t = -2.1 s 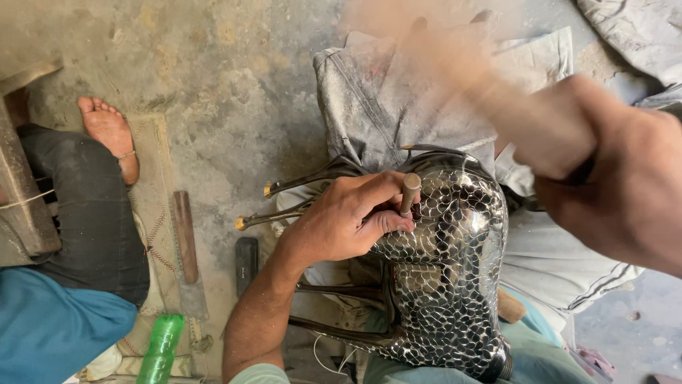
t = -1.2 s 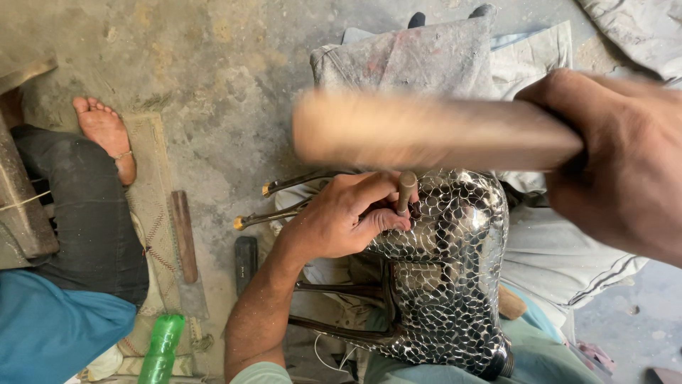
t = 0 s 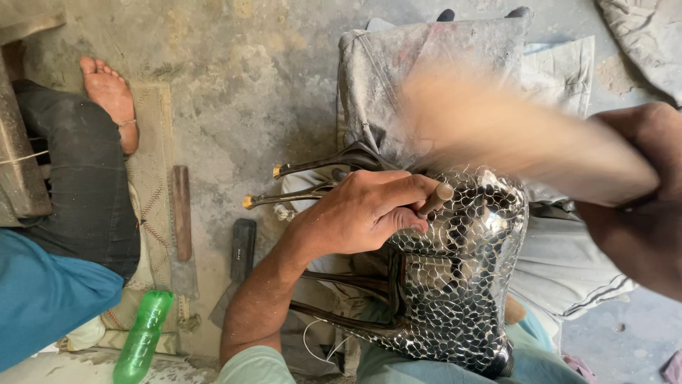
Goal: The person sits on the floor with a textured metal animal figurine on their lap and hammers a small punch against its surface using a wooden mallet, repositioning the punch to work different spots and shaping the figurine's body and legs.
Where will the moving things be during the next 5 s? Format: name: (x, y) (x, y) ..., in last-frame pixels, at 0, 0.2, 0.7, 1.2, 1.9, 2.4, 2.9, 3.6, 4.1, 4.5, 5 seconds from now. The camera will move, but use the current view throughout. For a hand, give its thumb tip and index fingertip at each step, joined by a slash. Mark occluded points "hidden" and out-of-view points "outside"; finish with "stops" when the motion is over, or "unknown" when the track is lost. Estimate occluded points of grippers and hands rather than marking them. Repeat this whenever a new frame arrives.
flat wooden mallet: (538, 141) (540, 140) (647, 102) (649, 105) (558, 153) (502, 177) (615, 186) (614, 240) outside outside (468, 198)
small wooden-handled punch: (434, 202) (434, 201) (434, 201) (437, 200) (426, 204) (398, 215) (366, 227) (299, 285) (342, 313) (451, 237) (458, 242)
left hand: (426, 223)/(431, 206) (423, 221)/(428, 198) (422, 225)/(439, 194) (419, 221)/(440, 195) (419, 226)/(426, 203) (413, 240)/(418, 212) (395, 240)/(384, 224) (327, 285)/(303, 274) (383, 326)/(355, 302) (482, 253)/(463, 218) (483, 248)/(468, 239)
right hand: (594, 187)/(593, 135) (605, 195)/(594, 137) (575, 174)/(594, 131) (563, 194)/(567, 160) (614, 189)/(610, 132) (612, 202)/(591, 141) (662, 210)/outside (568, 243)/(582, 240) (646, 260)/(661, 257) (621, 243)/(651, 222) (666, 242)/outside

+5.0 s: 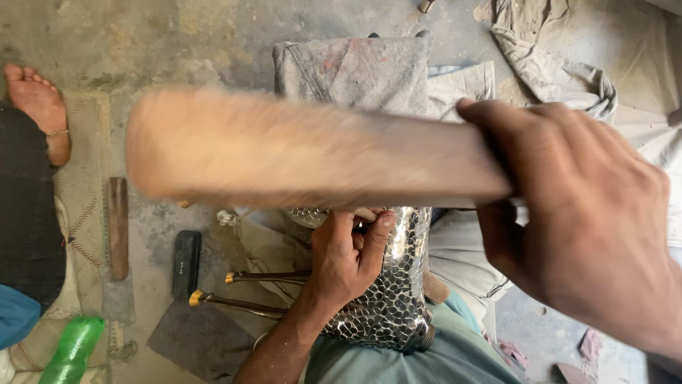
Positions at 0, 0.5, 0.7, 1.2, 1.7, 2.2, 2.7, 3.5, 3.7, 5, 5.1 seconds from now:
flat wooden mallet: (352, 156) (362, 170) (370, 186) (410, 186) (394, 201) (435, 195) (432, 155) (572, 141) (576, 154) (539, 211) (525, 198)
small wooden-handled punch: (368, 214) hidden hidden hidden hidden hidden (395, 203) (280, 236) (258, 245) (280, 226) (290, 224)
left hand: (388, 217)/(377, 211) (388, 221)/(380, 210) (386, 225)/(382, 217) (389, 229)/(383, 222) (385, 232)/(378, 218) (397, 240)/(391, 233) (408, 217)/(400, 209) (309, 237)/(291, 221) (287, 247)/(266, 233) (292, 252)/(278, 231) (303, 246)/(293, 213)
right hand: (494, 180)/(484, 97) (508, 168)/(467, 119) (505, 172)/(471, 119) (507, 189)/(477, 129) (507, 191)/(475, 138) (548, 197)/(534, 128) (529, 180)/(509, 128) (553, 199)/(577, 167) (537, 214)/(557, 194) (498, 241)/(514, 222) (477, 229)/(492, 221)

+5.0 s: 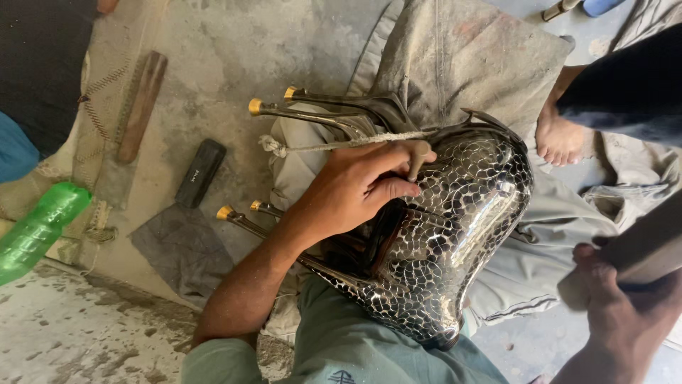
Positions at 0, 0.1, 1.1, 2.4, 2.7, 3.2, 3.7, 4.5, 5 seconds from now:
flat wooden mallet: (645, 247) (641, 231) (620, 181) (664, 180) (522, 175) (508, 170) (491, 186) (617, 174) (587, 194)
small wooden-handled punch: (417, 163) (417, 166) (432, 182) (434, 184) (437, 184) (438, 184) (437, 177) (434, 164) (428, 135)
left hand: (415, 193)/(414, 167) (420, 193)/(430, 157) (414, 196)/(438, 165) (414, 193)/(442, 172) (416, 193)/(442, 175) (412, 192)/(447, 170) (423, 188)/(454, 167) (424, 187)/(451, 154) (428, 166)/(440, 137)
right hand: (586, 260)/(605, 249) (571, 242)/(586, 241) (542, 217)/(564, 197) (534, 207)/(545, 187) (543, 207)/(565, 176) (546, 222)/(567, 189) (552, 239)/(571, 210) (587, 225)/(603, 176) (606, 233)/(618, 175)

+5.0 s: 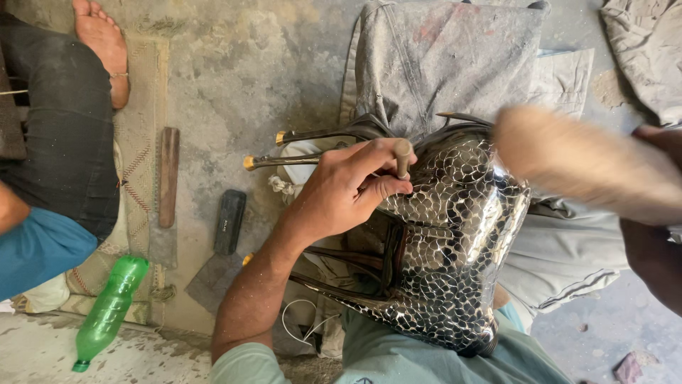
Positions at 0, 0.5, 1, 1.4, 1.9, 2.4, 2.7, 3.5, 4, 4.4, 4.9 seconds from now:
flat wooden mallet: (602, 171) (537, 160) (623, 70) (542, 101) (533, 108) (536, 102) (606, 44) (636, 94) (560, 134) (676, 115) (652, 123)
small wooden-handled punch: (403, 161) (420, 174) (423, 133) (428, 137) (426, 143) (427, 140) (429, 138) (430, 148) stops
left hand: (413, 189)/(414, 161) (417, 195)/(433, 156) (424, 170)/(435, 133) (428, 168)/(426, 141) (425, 168)/(425, 140) (425, 170)/(422, 145) (424, 168)/(421, 145) (422, 174)/(436, 139) (422, 177)/(440, 139) (419, 182)/(441, 134) (415, 182)/(440, 137)
right hand: (637, 210)/(631, 145) (619, 190)/(613, 137) (630, 158)/(634, 120) (607, 120)/(588, 82) (614, 129)/(580, 83) (632, 117)/(586, 73) (612, 134)/(625, 64) (641, 168)/(612, 104) (621, 172)/(607, 129) (593, 159)/(601, 128) (577, 159)/(589, 129)

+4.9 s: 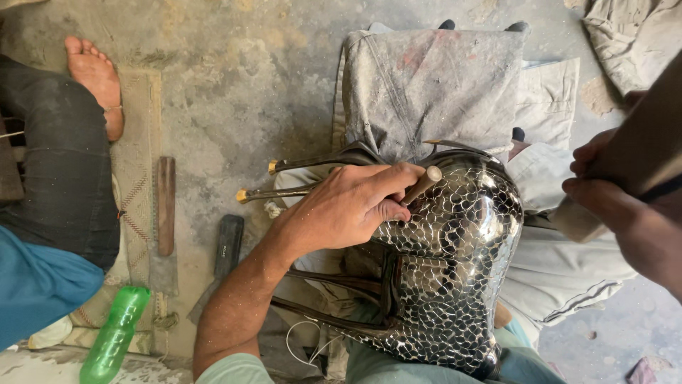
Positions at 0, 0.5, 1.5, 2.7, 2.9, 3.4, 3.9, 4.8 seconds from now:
flat wooden mallet: (641, 149) (631, 170) (631, 119) (611, 282) (613, 285) (602, 262) (618, 103) (467, 144)
small wooden-handled punch: (420, 187) (417, 189) (418, 192) outside outside (414, 227) (429, 213) (430, 210)
left hand: (408, 216)/(429, 172) (405, 218)/(426, 172) (397, 213)/(420, 183) outside outside (444, 254)/(428, 223) (452, 243)/(431, 217) (450, 234)/(434, 221)
right hand: (570, 185)/(579, 155) (592, 194)/(601, 165) (558, 186)/(568, 164) (574, 282)/(597, 271) (582, 286)/(604, 275) (571, 264)/(586, 253) (607, 199)/(649, 137) (586, 188)/(556, 135)

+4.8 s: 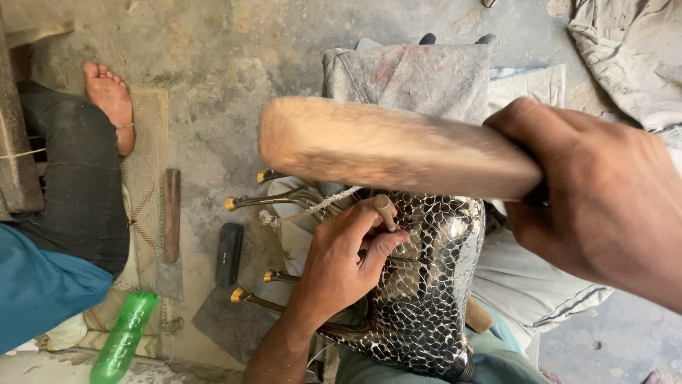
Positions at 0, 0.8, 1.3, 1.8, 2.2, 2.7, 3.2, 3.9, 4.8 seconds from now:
flat wooden mallet: (421, 153) (450, 213) (584, 104) (450, 170) (465, 168) (504, 267) (678, 309) (622, 280) (646, 228)
small wooden-handled punch: (387, 214) (402, 205) (411, 200) (403, 209) (404, 205) (348, 270) (395, 328) (426, 314) (429, 228)
textured metal animal figurine: (421, 269) (421, 269) (421, 269) (421, 269) (421, 269) (427, 255) (453, 295) (463, 270) (456, 269)
brown wooden support bar: (478, 316) (478, 316) (478, 316) (478, 316) (478, 316) (478, 316) (558, 315) (554, 277) hidden
left hand: (405, 237)/(391, 225) (393, 236)/(384, 215) (411, 229)/(409, 201) (410, 229)/(407, 204) (408, 226)/(405, 205) (348, 286)/(345, 279) (387, 345)/(381, 343) (408, 327)/(405, 308) (427, 253)/(433, 212)
right hand: (529, 192)/(500, 143) (544, 214)/(514, 163) (533, 191)/(525, 147) (531, 182)/(528, 126) (565, 205)/(567, 151) (484, 315)/(494, 287) (606, 350)/(608, 330) (595, 311)/(608, 300) (597, 273)/(643, 251)

